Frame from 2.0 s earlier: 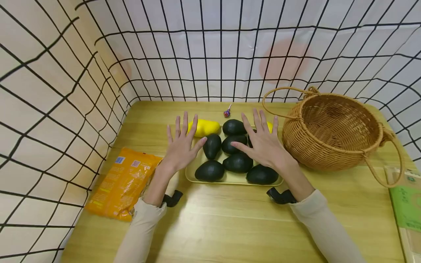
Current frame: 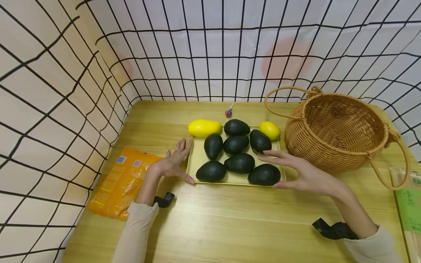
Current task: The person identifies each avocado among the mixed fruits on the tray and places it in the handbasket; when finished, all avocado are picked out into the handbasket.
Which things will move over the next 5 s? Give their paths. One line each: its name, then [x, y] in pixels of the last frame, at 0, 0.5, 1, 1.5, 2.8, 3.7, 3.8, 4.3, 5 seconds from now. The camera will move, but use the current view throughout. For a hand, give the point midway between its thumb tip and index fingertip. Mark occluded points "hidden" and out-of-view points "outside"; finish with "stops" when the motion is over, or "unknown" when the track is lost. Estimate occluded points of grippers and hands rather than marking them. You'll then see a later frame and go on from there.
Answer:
dark green avocado: [264, 175] [264, 175] [264, 175] [271, 168] [330, 118] [324, 125] [316, 133] hidden hidden
right hand: [268, 172] [267, 178] [266, 178] [277, 173] [330, 117] [330, 116] [332, 115] [313, 116] [251, 151]

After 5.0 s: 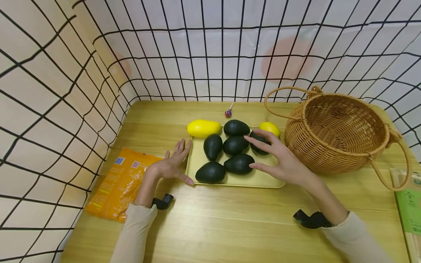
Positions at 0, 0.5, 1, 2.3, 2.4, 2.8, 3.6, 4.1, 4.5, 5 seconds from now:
dark green avocado: [239, 164] [239, 164] [239, 164] [241, 165] [242, 164] [250, 159] [312, 118] [331, 115] [330, 120] [330, 122]
right hand: [251, 152] [240, 165] [240, 169] [241, 170] [243, 169] [253, 164] [313, 125] [330, 115] stops

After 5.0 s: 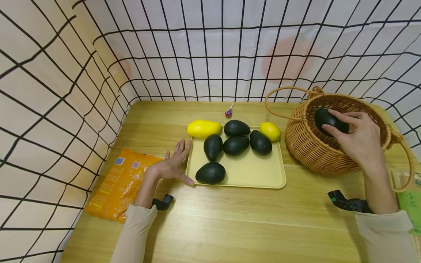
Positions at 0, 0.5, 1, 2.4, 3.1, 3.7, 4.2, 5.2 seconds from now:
dark green avocado: [332, 123] [320, 126] stops
dark green avocado: [210, 173] [210, 173] [210, 173] [210, 173] [211, 173] [210, 172] [235, 152] [330, 109]
right hand: [330, 118] [334, 116] [314, 114] [209, 177] [210, 180] [210, 179] [236, 159] [328, 110]

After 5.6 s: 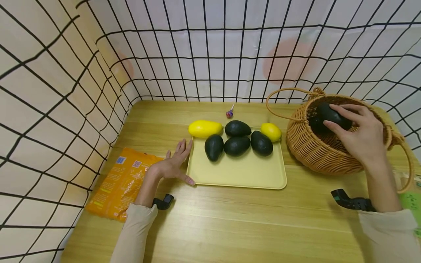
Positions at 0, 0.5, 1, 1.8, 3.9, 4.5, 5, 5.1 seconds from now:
dark green avocado: [334, 118] [333, 123] [333, 124] [318, 133] stops
dark green avocado: [261, 143] [261, 143] [261, 143] [261, 143] [261, 143] [262, 143] [288, 122] [299, 117]
right hand: [331, 115] [330, 118] [330, 119] [302, 115] [259, 147] [261, 147] [291, 130] [303, 125]

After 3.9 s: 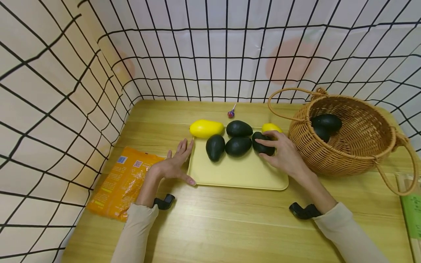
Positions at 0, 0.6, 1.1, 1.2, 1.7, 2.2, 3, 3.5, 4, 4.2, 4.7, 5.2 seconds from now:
dark green avocado: [263, 144] [264, 144] [291, 123] [302, 118] [342, 116] [343, 124] [343, 131] [354, 143] stops
right hand: [261, 148] [263, 148] [293, 131] [305, 126] [344, 117] [342, 120] [343, 122] [323, 118] [255, 136] [244, 142] [237, 149] [237, 151]

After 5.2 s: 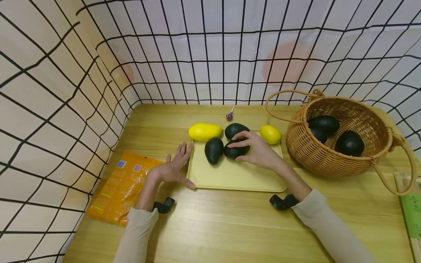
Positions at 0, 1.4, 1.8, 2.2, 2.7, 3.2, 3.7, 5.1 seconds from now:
dark green avocado: [237, 148] [240, 155] [257, 144] [304, 119] [330, 119] [345, 122] [343, 130] [335, 146]
right hand: [235, 153] [236, 157] [255, 144] [302, 121] [329, 115] [343, 118] [339, 122] [248, 125]

